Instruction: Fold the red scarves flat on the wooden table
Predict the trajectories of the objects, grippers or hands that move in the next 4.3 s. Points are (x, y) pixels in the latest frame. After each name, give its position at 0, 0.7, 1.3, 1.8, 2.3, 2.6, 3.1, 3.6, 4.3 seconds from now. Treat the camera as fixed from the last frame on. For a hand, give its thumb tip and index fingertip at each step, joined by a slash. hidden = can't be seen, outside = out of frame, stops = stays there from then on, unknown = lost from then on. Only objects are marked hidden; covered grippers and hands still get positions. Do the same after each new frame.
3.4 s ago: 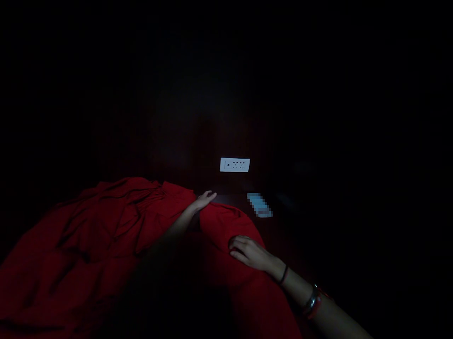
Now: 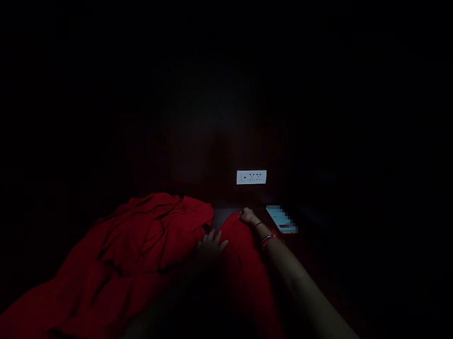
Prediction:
red fringed scarf: (246, 268) (249, 264) (259, 271) (270, 294) (271, 310) (270, 305) (269, 305) (274, 307) (276, 302)
left hand: (225, 244)/(222, 233) (233, 245)/(232, 232) (233, 234)/(231, 224) (240, 261)/(244, 247) (243, 274)/(246, 256) (243, 274)/(248, 260) (245, 277)/(246, 257) (258, 262)/(260, 248) (262, 277)/(258, 247)
right hand: (240, 217)/(239, 216) (245, 209)/(244, 206) (244, 232)/(245, 220) (258, 264)/(257, 246) (271, 294)/(271, 269) (265, 287)/(265, 266) (260, 290)/(260, 263) (290, 296)/(284, 271) (292, 277)/(291, 276)

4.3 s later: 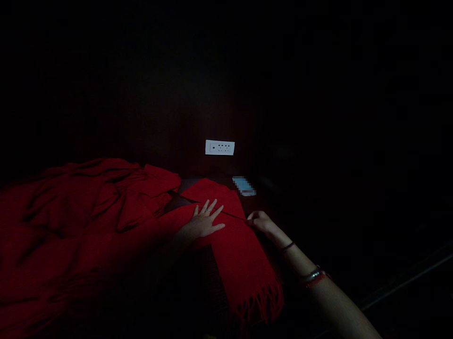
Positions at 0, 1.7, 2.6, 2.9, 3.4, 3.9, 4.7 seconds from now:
red fringed scarf: (234, 241) (234, 242) (229, 242) (228, 242) (224, 243) (226, 243) (228, 246)
left hand: (224, 225)/(223, 205) (210, 221)/(209, 217) (201, 220)/(203, 217) (200, 224)/(203, 224) (195, 221)/(198, 222) (200, 224)/(202, 226) (223, 219)/(221, 206)
right hand: (248, 223)/(247, 222) (247, 217)/(248, 209) (247, 225)/(244, 213) (240, 223)/(241, 215) (241, 224)/(242, 215) (243, 227)/(240, 216) (232, 226)/(234, 212)

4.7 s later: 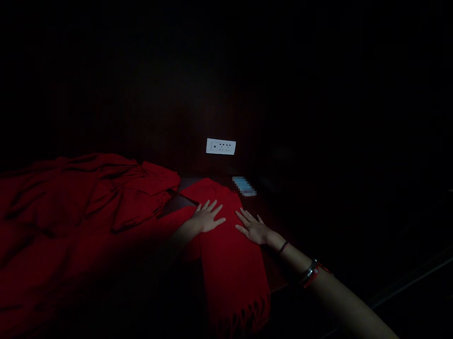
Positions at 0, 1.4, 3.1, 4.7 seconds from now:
red fringed scarf: (231, 247) (224, 228) (225, 225) (222, 219)
left hand: (225, 219)/(222, 205) (212, 185)/(212, 180) (214, 199)/(209, 188) (195, 185)/(193, 184)
right hand: (235, 226)/(235, 212) (220, 197)/(221, 187) (224, 190)/(224, 192) (221, 183)/(220, 183)

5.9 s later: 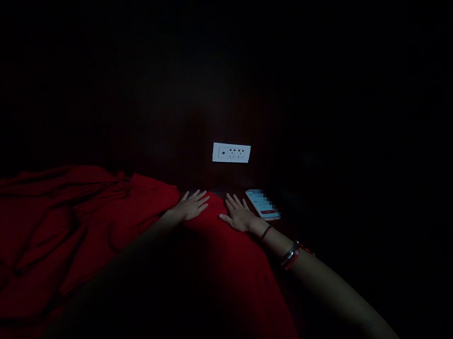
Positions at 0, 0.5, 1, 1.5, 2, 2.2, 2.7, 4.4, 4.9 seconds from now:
red fringed scarf: (234, 259) (234, 265) (234, 259) (238, 277) (227, 244) (223, 244) (227, 243) (224, 248) (230, 271)
left hand: (207, 205)/(210, 197) (198, 206)/(194, 197) (213, 211)/(216, 205) (219, 219)/(223, 216) (207, 196)/(209, 195) (210, 204)/(213, 201) (208, 249)/(204, 224) unknown
right hand: (218, 216)/(223, 201) (225, 208)/(224, 202) (235, 201)/(229, 204) (265, 220)/(256, 224) (209, 171)/(208, 170) (214, 170)/(214, 170) (217, 169)/(217, 170) (219, 156)/(220, 156) (218, 207)/(219, 196)

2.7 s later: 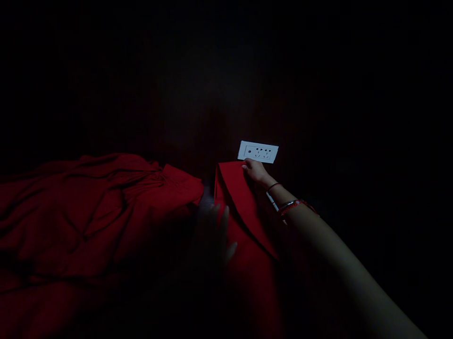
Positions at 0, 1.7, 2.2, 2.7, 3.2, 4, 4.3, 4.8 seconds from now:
red fringed scarf: (246, 240) (245, 244) (250, 267) (246, 266) (252, 286) (264, 327) outside (259, 328)
right hand: (242, 167)/(241, 168) (246, 155)/(247, 154) (241, 205)/(242, 193) (255, 252)/(250, 232) (290, 300)/(271, 264) (292, 294)/(283, 263) (300, 306)/(293, 274) (270, 292)/(267, 261)

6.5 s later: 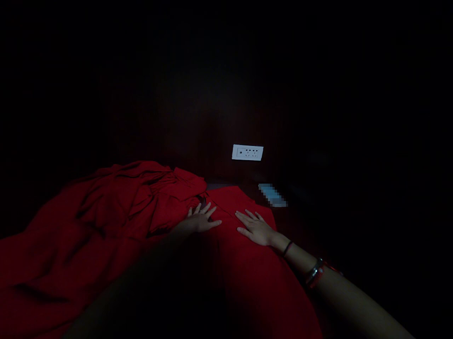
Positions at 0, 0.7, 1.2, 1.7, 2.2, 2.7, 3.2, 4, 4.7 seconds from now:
red fringed scarf: (251, 254) (253, 260) (255, 269) (256, 268) (258, 263) (261, 265) (257, 270) (257, 259) (250, 249)
left hand: (222, 222)/(217, 207) (215, 230)/(218, 216) (207, 229)/(213, 211) (224, 238)/(220, 219) (235, 249)/(236, 235) (222, 233)/(225, 222) unknown
right hand: (238, 229)/(235, 213) (244, 252)/(241, 254) (244, 269)/(245, 272) (251, 234)/(248, 220) (249, 231)/(247, 216) (253, 249)/(250, 252) (253, 247)/(249, 243) (243, 219)/(242, 207) (257, 207)/(256, 208)

